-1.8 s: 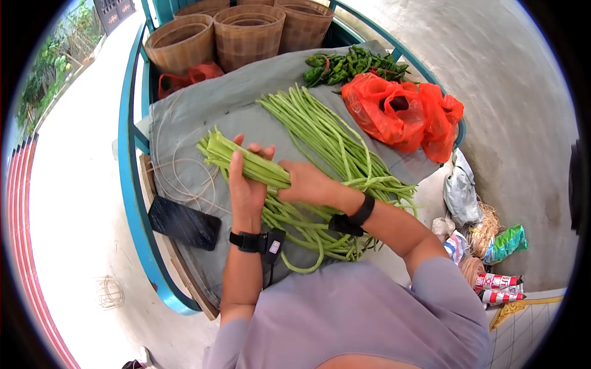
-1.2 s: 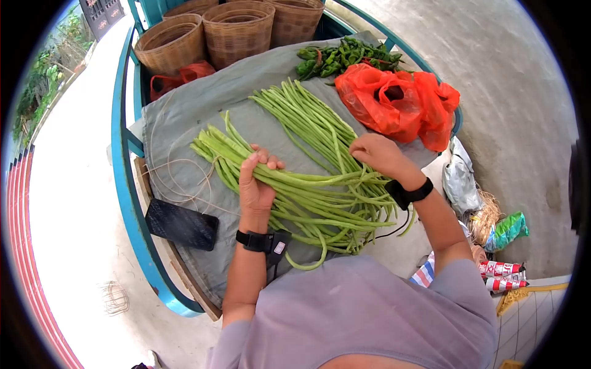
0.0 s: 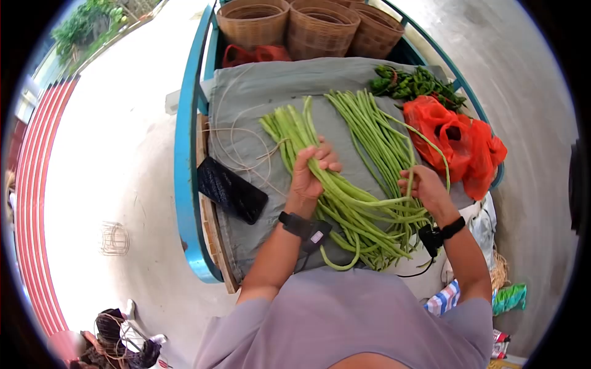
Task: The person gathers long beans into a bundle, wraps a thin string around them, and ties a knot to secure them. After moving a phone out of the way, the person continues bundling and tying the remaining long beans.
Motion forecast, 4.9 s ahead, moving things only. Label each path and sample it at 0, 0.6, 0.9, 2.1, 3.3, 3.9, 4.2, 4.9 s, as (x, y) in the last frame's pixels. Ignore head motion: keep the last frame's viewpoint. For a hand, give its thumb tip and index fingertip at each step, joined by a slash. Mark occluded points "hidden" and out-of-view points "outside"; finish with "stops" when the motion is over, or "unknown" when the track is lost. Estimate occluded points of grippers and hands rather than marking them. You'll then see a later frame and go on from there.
bunch of long beans: (331, 184) (330, 179) (333, 207) (332, 178) (326, 130) (323, 124) (337, 175) (337, 176)
thin string: hidden hidden hidden (346, 136) (284, 150) (291, 154) (295, 156) (313, 120)
single curved long bean: (430, 145) (415, 138) (417, 146) stops
left hand: (313, 147)/(323, 139) (316, 144)/(320, 138) (322, 149)/(323, 142) (326, 146)/(331, 130) (341, 152)/(337, 139) (337, 144)/(331, 130) (333, 141)/(330, 132) (318, 139)/(321, 140)
right hand: (412, 169)/(406, 172) (434, 140)/(435, 130) (291, 176)/(279, 169) (380, 136)/(373, 135) (304, 173)/(300, 169) (274, 150)/(262, 132) (299, 109)/(292, 107) (325, 109)/(329, 114)

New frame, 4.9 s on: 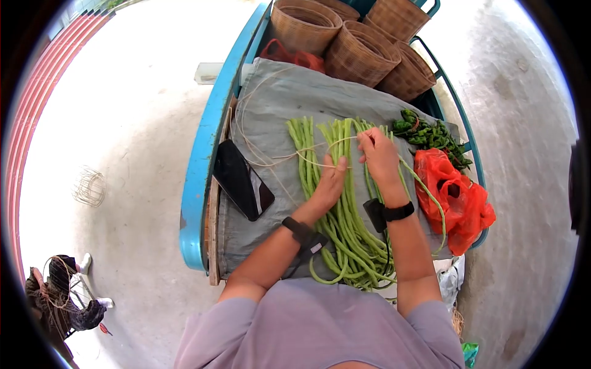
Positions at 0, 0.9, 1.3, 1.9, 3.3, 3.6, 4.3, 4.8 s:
thin string: (344, 140) (337, 167) (342, 168) (345, 167) (344, 160) stops
left hand: (342, 159)/(342, 161) (325, 154)/(336, 160) (330, 153)/(345, 164) (337, 154)/(352, 163) (333, 155)/(351, 158) stops
right hand: (360, 134)/(361, 140) (361, 160)/(356, 163) (353, 180)/(354, 171) (358, 169)/(362, 167) (354, 162)/(357, 160) (351, 169)/(354, 165) (353, 170)/(352, 168) (355, 158)/(355, 155)

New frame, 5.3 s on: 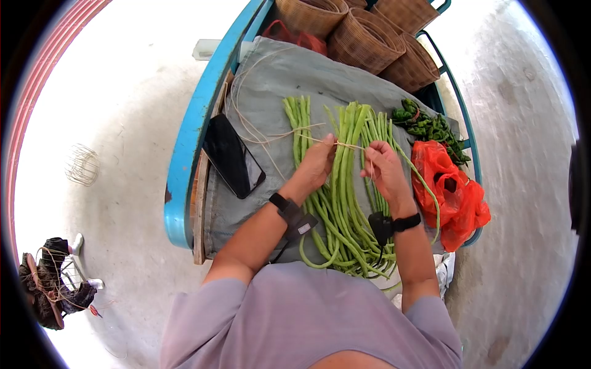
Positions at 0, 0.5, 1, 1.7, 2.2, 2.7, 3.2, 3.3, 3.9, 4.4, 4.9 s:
bunch of long beans: (344, 189) (346, 184) (352, 162) (343, 197) (343, 191) stops
thin string: (347, 145) (341, 161) (342, 119) (329, 129) stops
left hand: (328, 134)/(343, 139) (343, 140)/(354, 143) (315, 139)/(310, 126) (351, 171)/(348, 162) (343, 176)/(344, 164) (346, 175)/(345, 162) (350, 176)/(347, 154) (349, 176)/(346, 154) (348, 175)/(343, 143) stops
right hand: (370, 151)/(368, 145) (342, 199)/(339, 180) (344, 152)/(364, 138) (353, 213)/(354, 203) (339, 110)/(343, 108) (334, 98)/(341, 101) (333, 108)/(339, 115) (331, 109)/(338, 116) (333, 109)/(334, 113) (334, 115)/(337, 120) (340, 122)/(344, 121)

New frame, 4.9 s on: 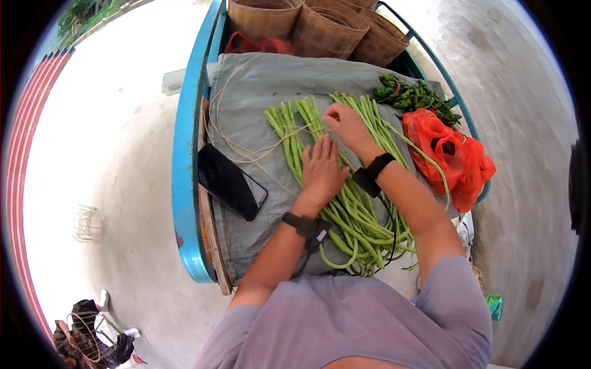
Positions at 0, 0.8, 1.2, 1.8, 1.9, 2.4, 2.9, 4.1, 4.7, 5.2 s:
bunch of long beans: (384, 146) (384, 146) (384, 146) (384, 146) (384, 146) (379, 138) (370, 135) (341, 150) (333, 154) (332, 158)
left hand: (345, 168)/(333, 140) (356, 151)/(347, 134) (343, 143)/(341, 141) (338, 132)/(345, 136) (327, 134)/(337, 136) (306, 130)/(320, 120) (308, 131)/(320, 126) (301, 125)/(317, 119) (302, 129)/(314, 126) (299, 130)/(310, 130)
right hand: (325, 118)/(329, 116) (402, 174)/(401, 166) (359, 153)/(366, 144) (362, 183)/(367, 179) (358, 192)/(361, 187) (352, 139)/(363, 138) (365, 139)/(366, 139) (344, 160)/(349, 156) (337, 159)/(343, 158) (334, 162)/(342, 161)

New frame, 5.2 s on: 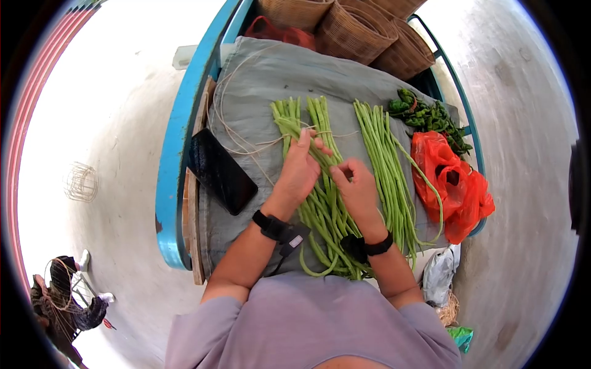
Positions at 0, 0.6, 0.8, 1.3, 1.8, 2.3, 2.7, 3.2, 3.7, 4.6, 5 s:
bunch of long beans: (331, 166) (320, 180) (321, 185) (319, 184) (330, 171) (331, 168) (331, 167) (327, 174) (324, 178) (335, 173) (334, 171)
left hand: (302, 132)/(313, 133) (308, 133)/(319, 136) (309, 133)/(320, 139) (309, 134)/(320, 136) (315, 131)/(325, 124) (306, 130)/(322, 133) (302, 127)/(323, 135) (310, 130)/(320, 146) (312, 134)/(318, 140) (312, 135)/(322, 138) (313, 131)/(325, 136)
right hand: (332, 171)/(341, 172) (340, 181)/(346, 173) (379, 157)/(388, 151) (374, 158)/(383, 154) (350, 173)/(353, 168) (346, 184)/(346, 181) (348, 173)/(349, 167) (373, 161)/(380, 149) (380, 157)/(386, 150) (356, 182)/(358, 175) (348, 178)/(351, 169)

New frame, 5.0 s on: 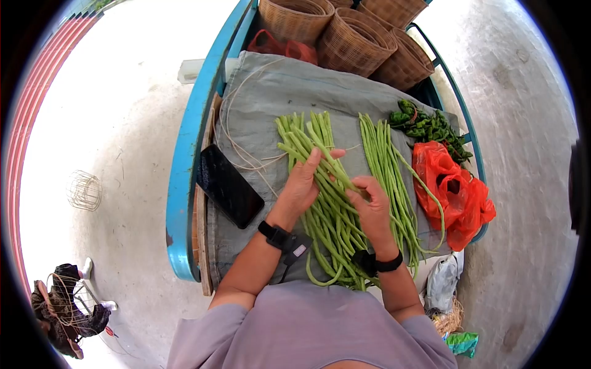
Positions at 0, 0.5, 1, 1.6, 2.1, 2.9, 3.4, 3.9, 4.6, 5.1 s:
bunch of long beans: (337, 184) (336, 181) (333, 189) (329, 189) (335, 189) (339, 191) (336, 186) (331, 190) (337, 187) (341, 196)
left hand: (317, 148)/(328, 152) (322, 152)/(330, 157) (317, 150)/(320, 148) (314, 149)/(318, 152) (316, 150)/(323, 143) (320, 150)/(326, 145) (322, 151)/(329, 144) (325, 155)/(323, 154) (328, 156)/(326, 146) (330, 161)/(329, 163)
right hand: (351, 192)/(354, 183) (345, 195)/(349, 185) (372, 169)/(381, 162) (367, 169)/(373, 158) (360, 198)/(361, 182) (364, 187)/(368, 178) (350, 191)/(354, 179) (345, 193)/(344, 181) (337, 201)/(345, 180) (375, 175)/(380, 165)

